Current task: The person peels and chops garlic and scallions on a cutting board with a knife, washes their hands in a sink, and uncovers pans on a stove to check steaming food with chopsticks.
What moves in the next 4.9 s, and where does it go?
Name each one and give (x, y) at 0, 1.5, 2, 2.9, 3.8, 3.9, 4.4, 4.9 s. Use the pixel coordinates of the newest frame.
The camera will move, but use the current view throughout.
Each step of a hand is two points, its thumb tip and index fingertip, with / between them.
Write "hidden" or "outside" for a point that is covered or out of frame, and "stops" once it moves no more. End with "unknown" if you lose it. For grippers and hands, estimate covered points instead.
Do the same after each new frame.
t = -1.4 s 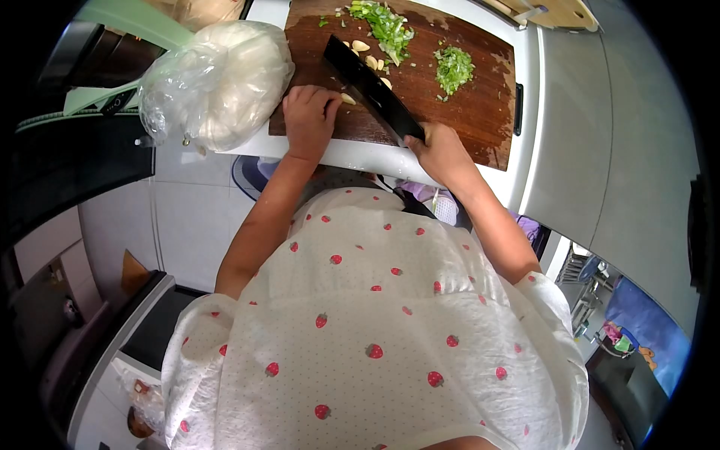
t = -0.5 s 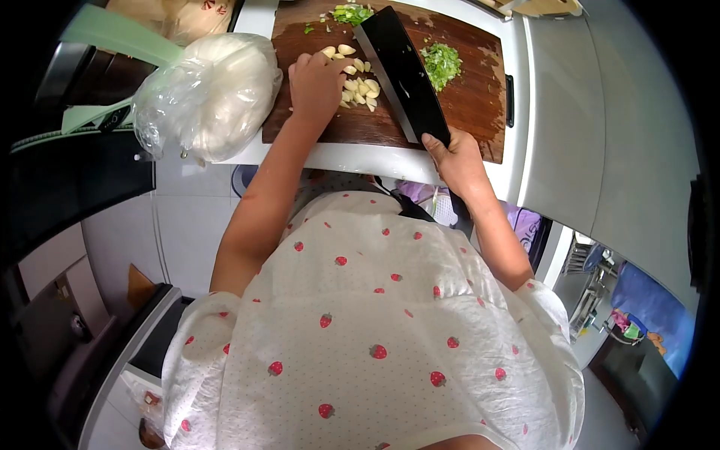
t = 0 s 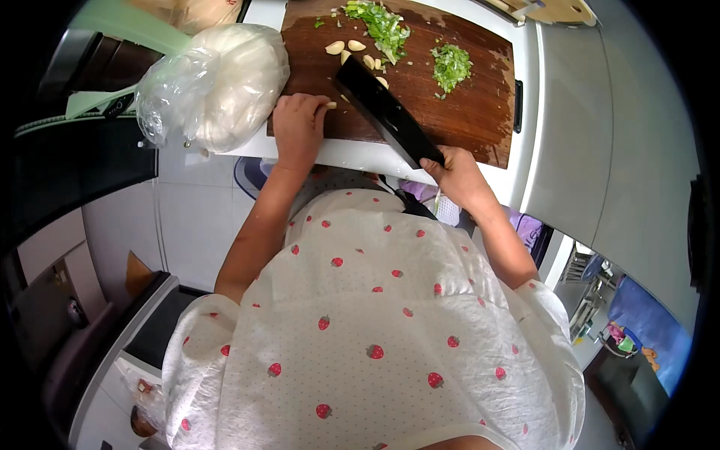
black cleaver: (388, 112) (361, 103) (403, 87) (374, 100) (369, 89) (372, 90) (366, 91) (359, 96)
peeled garlic clove: (345, 55) (345, 55) (339, 65) (341, 100) stops
left hand: (324, 105)/(325, 100) (338, 101)/(334, 99) (337, 69)/(335, 58) (335, 103)/(334, 98) (335, 102)/(333, 102) (335, 103)/(332, 103) (339, 99)/(338, 97) (336, 100)/(334, 97)
right hand: (422, 161)/(430, 163) (408, 146)/(413, 145) (431, 148)/(436, 151) (420, 146)/(421, 144) (402, 138)/(407, 139) (405, 143)/(410, 144) (397, 140)/(402, 141) (400, 141)/(406, 139)

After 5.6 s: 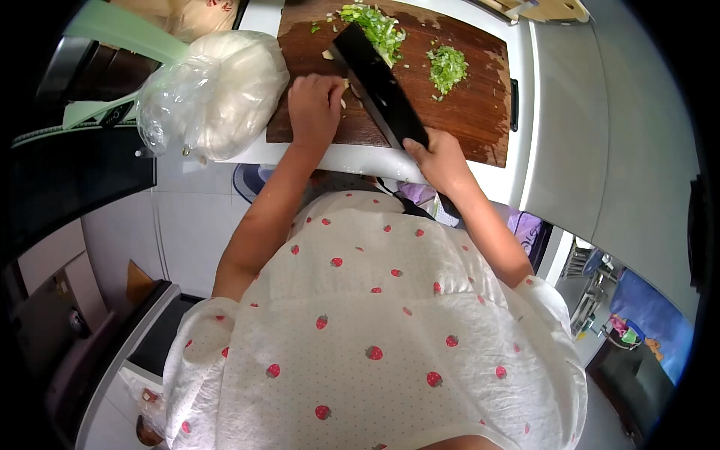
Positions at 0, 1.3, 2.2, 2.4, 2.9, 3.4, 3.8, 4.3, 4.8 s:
black cleaver: (379, 87) (391, 112) (372, 114) (382, 101) (365, 113) (372, 96) (361, 98) (364, 100) (376, 94)
peeled garlic clove: (345, 83) (335, 108) (335, 109) (339, 108) (338, 109) (344, 104) (345, 104) (345, 106) (350, 102)
left hand: (342, 90)/(341, 88) (333, 114)/(333, 97) (329, 114)/(328, 110) (334, 111)/(331, 109) (334, 111)/(330, 111) (341, 103)/(337, 98) (340, 106)/(337, 105) (340, 107)/(337, 106) (344, 105)/(342, 100)
right hand: (405, 141)/(411, 145) (426, 160)/(427, 159) (412, 155)/(421, 153) (413, 153)/(417, 151) (409, 160)/(415, 161) (408, 148)/(412, 150) (399, 144)/(406, 144) (402, 146)/(409, 145) (411, 145)/(414, 146)

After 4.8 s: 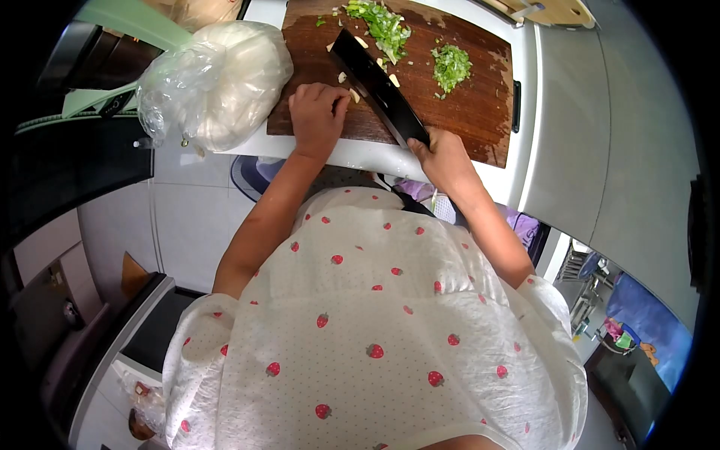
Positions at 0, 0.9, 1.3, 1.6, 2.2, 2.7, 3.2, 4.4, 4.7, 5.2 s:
black cleaver: (379, 89) (396, 75) (389, 101) (385, 97) (362, 98) (360, 96) (356, 94) (419, 73) (387, 107) (375, 98)
peeled garlic clove: (336, 46) (336, 46) (324, 92) (342, 102) (341, 97) (340, 97) (339, 98) hidden hidden hidden
peeled garlic clove: (361, 42) (361, 42) (361, 42) (361, 42) (361, 42) (361, 42) (361, 42) (363, 44) (331, 98) (342, 95)
left hand: (347, 99)/(345, 95) (338, 67)/(336, 61) (321, 97)/(324, 84) (335, 108)/(339, 96) (335, 101)/(331, 102) (335, 102)/(332, 102) (336, 102)/(332, 103) (359, 44)/(364, 39) (330, 104)/(332, 93) (338, 107)/(334, 97)
right hand: (413, 141)/(416, 142) (415, 136)/(418, 139) (421, 158)/(425, 160) (414, 150)/(418, 150) (405, 142)/(411, 142) (400, 142)/(406, 144) (401, 144)/(407, 146) (433, 138)/(436, 143) (420, 158)/(424, 159) (411, 150)/(417, 150)

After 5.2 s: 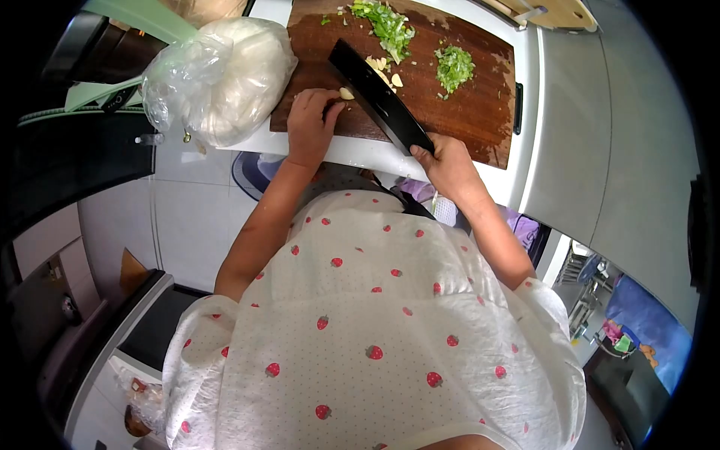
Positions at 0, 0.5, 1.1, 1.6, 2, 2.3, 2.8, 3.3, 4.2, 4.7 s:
black cleaver: (379, 97) (366, 96) (385, 82) (370, 89) (373, 88) (372, 80) (365, 83) (353, 91) (438, 74) (430, 76)
pile of garlic slices: (381, 70) (381, 70) (381, 70) (381, 70) (381, 70) (381, 70) (381, 70) (381, 70) (401, 75) (375, 65)
left hand: (342, 105)/(338, 95) (341, 97)/(338, 97) (351, 99)/(351, 92) (346, 101)/(343, 99) (347, 101)/(344, 99) (346, 102)/(344, 101) (346, 99)/(344, 99) (345, 102)/(342, 101) (397, 88)/(397, 75) (362, 55)/(362, 46)
right hand: (414, 149)/(419, 149) (412, 143)/(415, 141) (413, 135)/(417, 136) (403, 138)/(407, 138) (408, 137)/(414, 138) (397, 129)/(403, 133) (396, 130)/(400, 133) (394, 135)/(403, 135) (446, 137)/(447, 139) (441, 137)/(442, 137)

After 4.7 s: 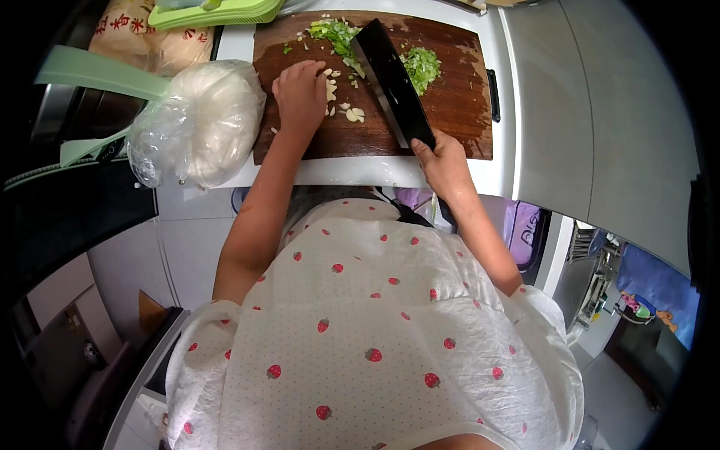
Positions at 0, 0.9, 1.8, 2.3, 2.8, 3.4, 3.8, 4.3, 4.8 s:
black cleaver: (393, 84) (352, 88) (413, 83) (404, 86) (383, 95) (381, 94) (382, 94) (367, 86) (334, 79)
pile of garlic slices: (331, 89) hidden (327, 86) (323, 94) (333, 95) (331, 98) (333, 101) (325, 105) (325, 105)
left hand: (325, 77)/(324, 68) (287, 76)/(334, 64) (327, 104)/(329, 90) (307, 108)/(306, 91) (325, 92)/(326, 78) (319, 89)/(317, 72) (313, 92)/(313, 76) (290, 94)/(293, 76) (285, 66)/(288, 62)
right hand: (414, 142)/(416, 142) (385, 126)/(389, 133) (418, 127)/(423, 136) (414, 135)/(418, 146) (411, 140)/(416, 143) (412, 141)/(413, 139) (413, 139)/(413, 137) (405, 129)/(407, 126) (381, 106)/(385, 104)

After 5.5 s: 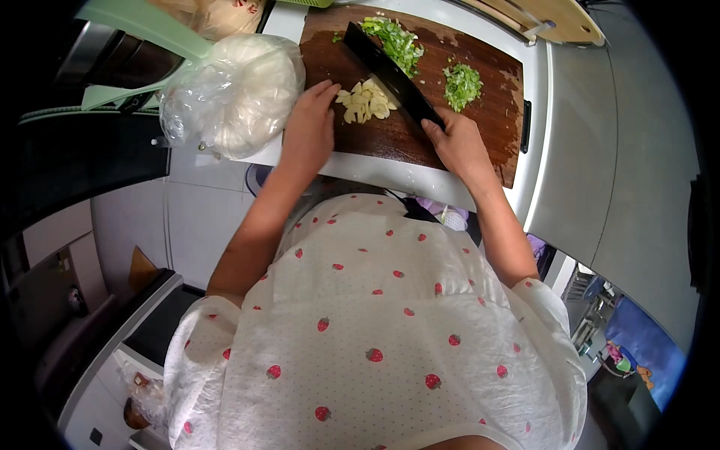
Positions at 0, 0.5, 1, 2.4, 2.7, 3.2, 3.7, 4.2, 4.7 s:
black cleaver: (390, 78) (402, 83) (383, 81) (372, 88) (377, 91) (370, 91) (373, 98) (377, 97) (369, 106)
left hand: (327, 110)/(336, 86) (344, 109)/(335, 79) (356, 66)/(378, 42) (347, 67)/(361, 68) (343, 71)/(352, 67) (345, 74)/(358, 75) (344, 83)/(351, 78) (343, 78)/(356, 73) (330, 88)/(349, 84)
right hand: (426, 122)/(426, 119) (437, 132)/(437, 128) (424, 117)/(430, 120) (413, 128)/(420, 131) (420, 125)/(430, 130) (412, 127)/(419, 130) (415, 132)/(422, 135) (417, 133)/(423, 133) (411, 137)/(418, 140)

